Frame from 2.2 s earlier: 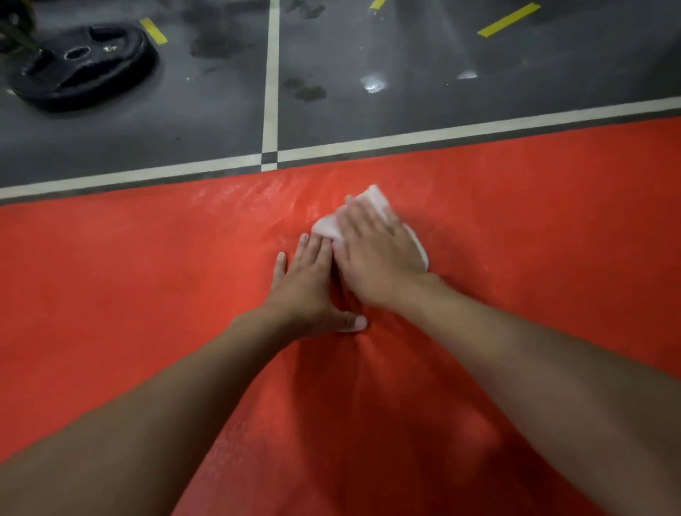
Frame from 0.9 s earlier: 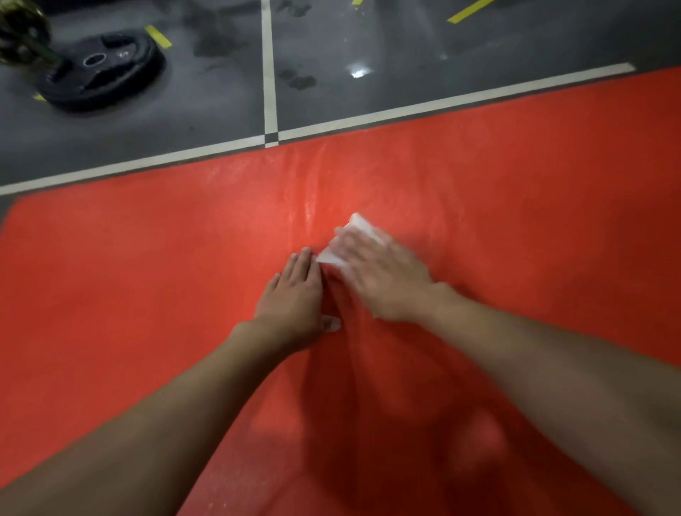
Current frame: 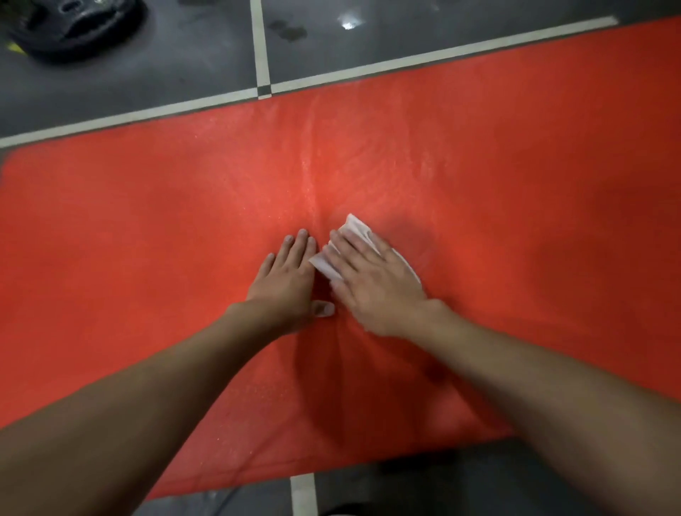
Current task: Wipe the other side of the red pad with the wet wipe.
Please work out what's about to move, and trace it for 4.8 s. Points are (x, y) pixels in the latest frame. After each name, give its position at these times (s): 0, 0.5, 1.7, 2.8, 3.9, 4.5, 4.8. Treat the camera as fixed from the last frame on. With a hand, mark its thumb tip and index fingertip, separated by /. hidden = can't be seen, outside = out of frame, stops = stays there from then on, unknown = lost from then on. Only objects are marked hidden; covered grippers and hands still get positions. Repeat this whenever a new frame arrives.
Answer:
white wet wipe: (366, 266) (388, 291) (387, 380) (317, 328) (325, 256) (319, 237) (311, 232)
left hand: (333, 303)/(310, 231) (315, 393)/(301, 299) (260, 394)/(244, 323) (249, 299)/(244, 282) (246, 267)/(260, 254) (250, 260)/(244, 223) (250, 264)/(246, 204)
right hand: (338, 277)/(333, 244) (352, 295)/(362, 258) (353, 366)/(378, 324) (279, 338)/(302, 295) (301, 258)/(308, 226) (294, 243)/(302, 212) (281, 241)/(290, 211)

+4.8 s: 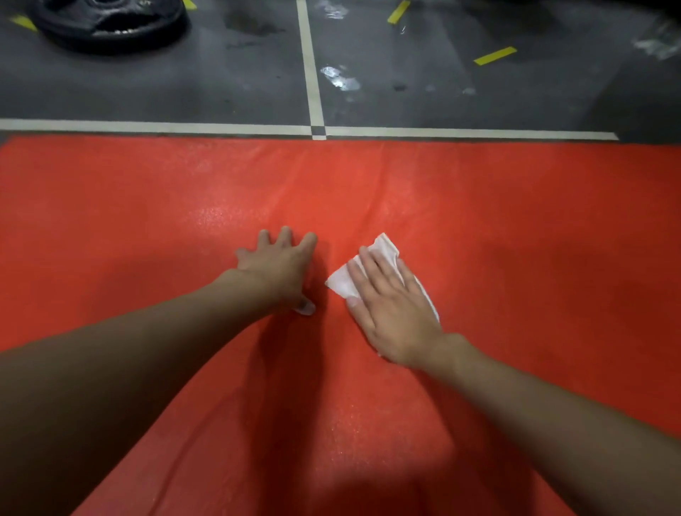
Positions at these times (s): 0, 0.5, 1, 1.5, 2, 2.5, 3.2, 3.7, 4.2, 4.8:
white wet wipe: (383, 290) (412, 245) (364, 237) (392, 196) (369, 172) (335, 162) (321, 190) (364, 188) (324, 236) (346, 254)
left hand: (311, 318)/(308, 249) (297, 293)/(297, 237) (305, 263)/(296, 216) (297, 262)/(301, 181) (295, 260)/(300, 181) (296, 260)/(299, 181) (302, 258)/(275, 195) (300, 287)/(277, 207) (296, 295)/(268, 222) (279, 327)/(254, 250)
right hand: (353, 297)/(355, 262) (384, 237)/(395, 211) (337, 241)/(337, 216) (362, 185)/(376, 167) (348, 165)/(349, 148) (306, 156)/(308, 141) (296, 190)/(294, 170) (339, 182)/(343, 164) (298, 248)/(288, 225) (306, 260)/(319, 232)

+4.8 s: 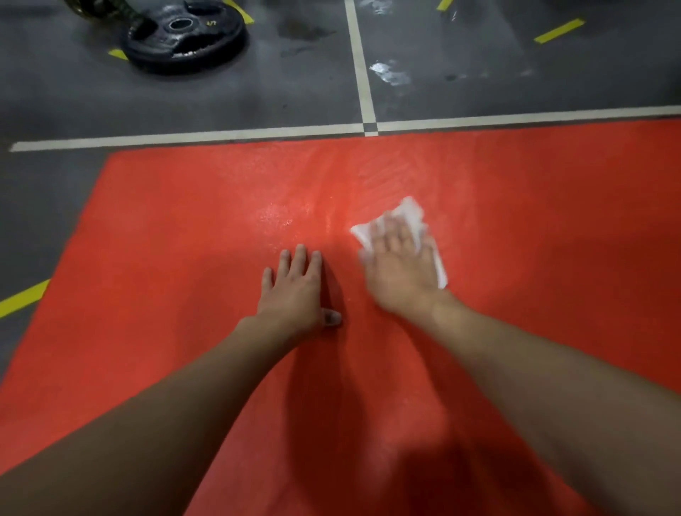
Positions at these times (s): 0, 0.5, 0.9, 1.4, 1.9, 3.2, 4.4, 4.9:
white wet wipe: (401, 246) (404, 271) (431, 286) (383, 352) (431, 386) (347, 444) (349, 334) (308, 337)
left hand: (340, 314)/(315, 243) (345, 351)/(314, 270) (329, 368)/(314, 302) (320, 388)/(310, 323) (313, 442)/(305, 369) (247, 416)/(244, 370) (245, 402)/(228, 355) (258, 392)/(232, 312)
right hand: (364, 251)/(375, 225) (378, 278)/(372, 250) (401, 289)/(403, 260) (348, 372)/(347, 332) (393, 394)/(399, 347) (294, 468)/(309, 409) (316, 344)/(314, 309) (266, 358)/(268, 321)

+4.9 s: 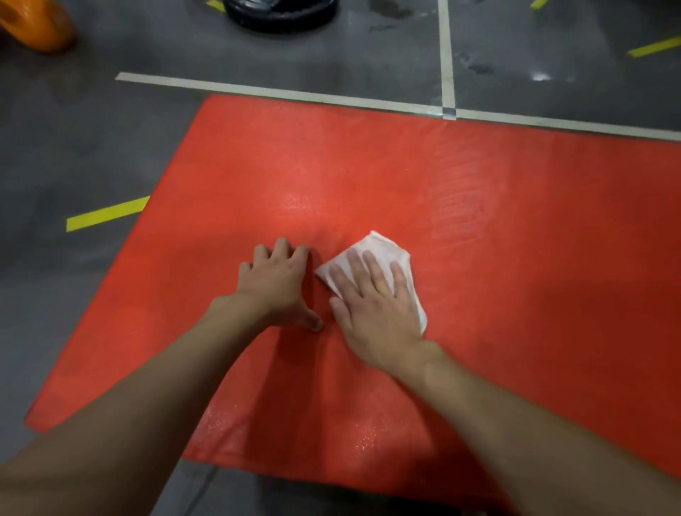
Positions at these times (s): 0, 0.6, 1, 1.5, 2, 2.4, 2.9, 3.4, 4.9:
white wet wipe: (375, 287) (398, 242) (382, 232) (416, 195) (393, 172) (406, 150) (386, 138) (393, 122) (322, 172)
left hand: (325, 325)/(308, 253) (333, 283)/(311, 249) (333, 250)/(308, 220) (331, 245)/(326, 195) (324, 201)/(313, 143) (320, 200)/(313, 134) (319, 201)/(312, 134) (273, 186)/(311, 135) (288, 225)/(286, 159)
right hand: (338, 296)/(338, 268) (365, 237)/(370, 212) (355, 240)/(343, 220) (387, 188)/(394, 171) (369, 171)/(364, 158) (380, 145)/(386, 132) (361, 128)/(369, 116) (369, 111)/(376, 102) (289, 171)/(297, 158)

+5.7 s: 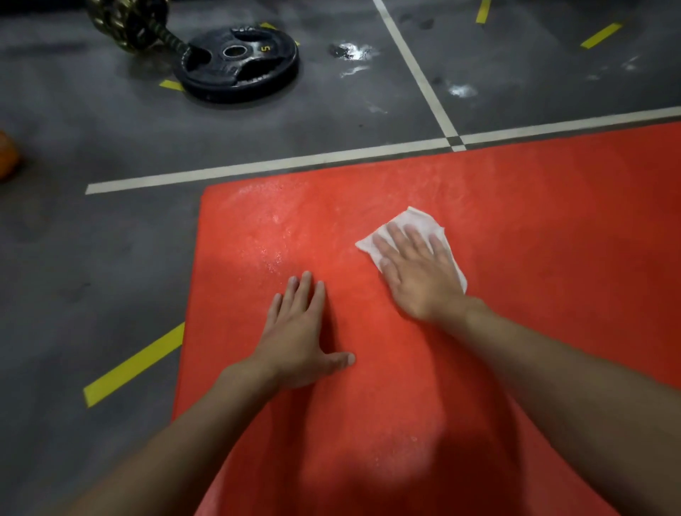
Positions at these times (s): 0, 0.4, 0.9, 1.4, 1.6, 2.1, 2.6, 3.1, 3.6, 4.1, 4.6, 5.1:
white wet wipe: (414, 254) (407, 295) (405, 343) (387, 414) (439, 394) (405, 500) outside outside outside (319, 473) (335, 414) (315, 377)
left hand: (355, 355)/(319, 271) (345, 379)/(314, 296) (330, 413)/(304, 328) (319, 444)/(298, 359) (314, 446)/(296, 364) (313, 445)/(297, 366) outside/(265, 480) (225, 509)/(250, 473) (215, 485)/(242, 435) (217, 448)/(240, 431) (210, 419)/(237, 385) (218, 391)/(233, 345)
right hand: (385, 259)/(379, 233) (370, 299)/(368, 266) (379, 359)/(363, 321) (349, 444)/(341, 389) (403, 410)/(396, 358) outside/(356, 491) outside/(399, 470) outside outside/(327, 461) (282, 513)/(275, 451) (286, 423)/(296, 369) (284, 400)/(277, 357)

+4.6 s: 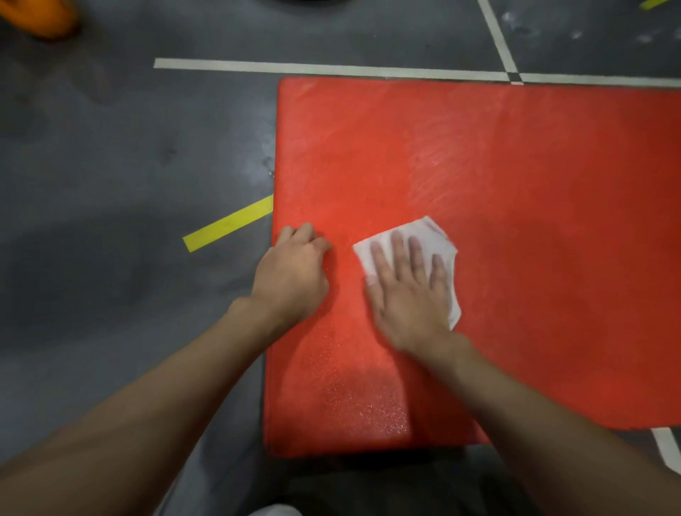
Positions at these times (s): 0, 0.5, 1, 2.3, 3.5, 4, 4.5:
white wet wipe: (411, 275) (395, 246) (391, 222) (380, 165) (366, 104) (366, 93) (350, 123)
left hand: (313, 263)/(327, 247) (315, 246)/(322, 216) (318, 211)/(320, 210) (341, 205)/(325, 164) (334, 186)/(305, 128) (334, 184)/(301, 125) (326, 189)/(288, 128)
right hand: (371, 276)/(375, 241) (370, 259)/(358, 231) (356, 231)/(361, 201) (349, 174)/(346, 150) (334, 107)/(337, 88) (336, 87)/(338, 72) (327, 134)/(315, 115)

